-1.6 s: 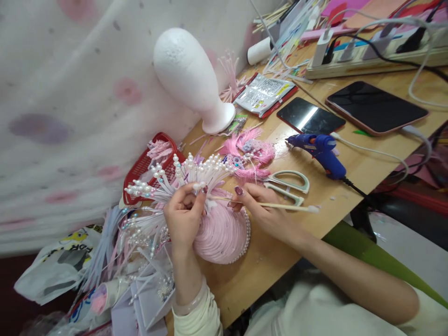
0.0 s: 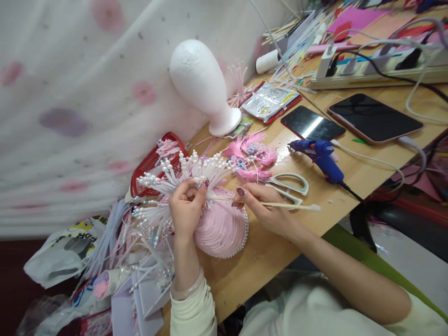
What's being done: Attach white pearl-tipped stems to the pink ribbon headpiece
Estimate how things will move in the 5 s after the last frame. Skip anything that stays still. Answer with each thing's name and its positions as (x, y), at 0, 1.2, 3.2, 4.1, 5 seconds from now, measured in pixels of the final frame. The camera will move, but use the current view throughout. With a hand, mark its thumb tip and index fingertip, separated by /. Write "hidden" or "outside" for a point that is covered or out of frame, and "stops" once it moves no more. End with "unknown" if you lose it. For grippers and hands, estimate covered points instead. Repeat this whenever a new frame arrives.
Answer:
long wooden stick with glue-coated tip: (266, 203) (269, 207) hidden (264, 218) (269, 196)
right hand: (242, 188)/(239, 204) (233, 200)/(242, 214) unknown

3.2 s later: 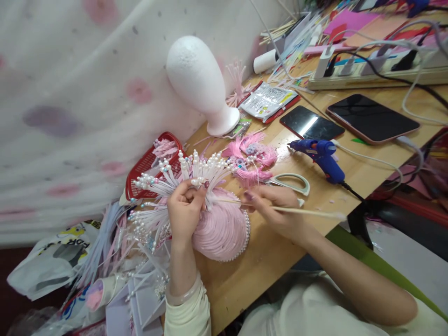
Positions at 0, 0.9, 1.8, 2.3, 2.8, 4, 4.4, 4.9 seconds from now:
long wooden stick with glue-coated tip: hidden (268, 221) (273, 197) (270, 187) (264, 184) (278, 209) (275, 196) (267, 203)
left hand: (207, 184)/(199, 195) (207, 184)/(203, 187) stops

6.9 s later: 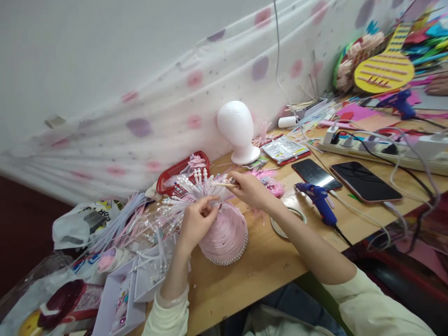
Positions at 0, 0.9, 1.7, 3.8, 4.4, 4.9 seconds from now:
long wooden stick with glue-coated tip: (230, 185) (234, 188) (242, 177) hidden hidden (336, 198)
left hand: (217, 207)/(220, 199) (225, 214)/(222, 207) (223, 216)/(222, 207) (200, 212)/(200, 210) unknown
right hand: (229, 186)/(230, 188) (236, 187)/(233, 186) (243, 178)/(239, 179) unknown

